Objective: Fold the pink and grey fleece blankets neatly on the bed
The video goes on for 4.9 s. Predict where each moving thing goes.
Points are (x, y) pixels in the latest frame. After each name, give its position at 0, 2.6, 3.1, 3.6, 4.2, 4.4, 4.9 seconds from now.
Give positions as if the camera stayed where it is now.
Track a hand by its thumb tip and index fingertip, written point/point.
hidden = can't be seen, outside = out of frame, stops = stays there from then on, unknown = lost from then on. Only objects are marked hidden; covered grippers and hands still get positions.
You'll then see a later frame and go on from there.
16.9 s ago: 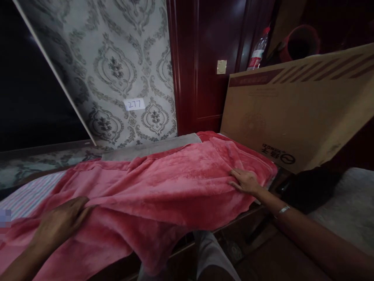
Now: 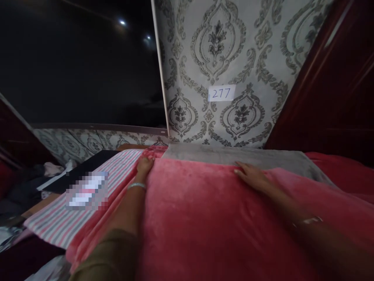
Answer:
pink fleece blanket: (269, 219) (283, 226) (271, 223) (309, 244) (245, 213) (220, 203) (187, 209)
right hand: (236, 169)/(234, 163) (242, 247)/(233, 219) (246, 251)/(238, 219) (247, 253)/(237, 224) (178, 175)/(175, 166) (163, 166)/(163, 159) (154, 166)/(155, 166)

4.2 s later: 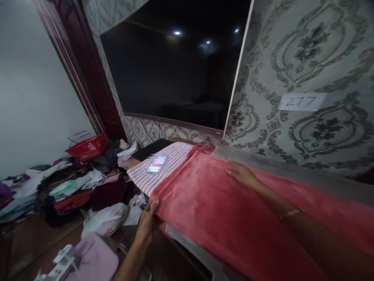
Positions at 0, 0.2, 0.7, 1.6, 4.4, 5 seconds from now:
pink fleece blanket: (316, 230) (277, 211) (236, 203) (218, 198) outside (312, 231)
left hand: (159, 200)/(159, 202) (161, 200)/(157, 200) (163, 202)/(158, 199) (152, 187)/(147, 186) (170, 185)/(163, 173) (279, 261)/(297, 260)
right hand: (229, 171)/(225, 163) (212, 160)/(211, 154) (202, 158)/(202, 158) (197, 153)/(197, 151) outside outside

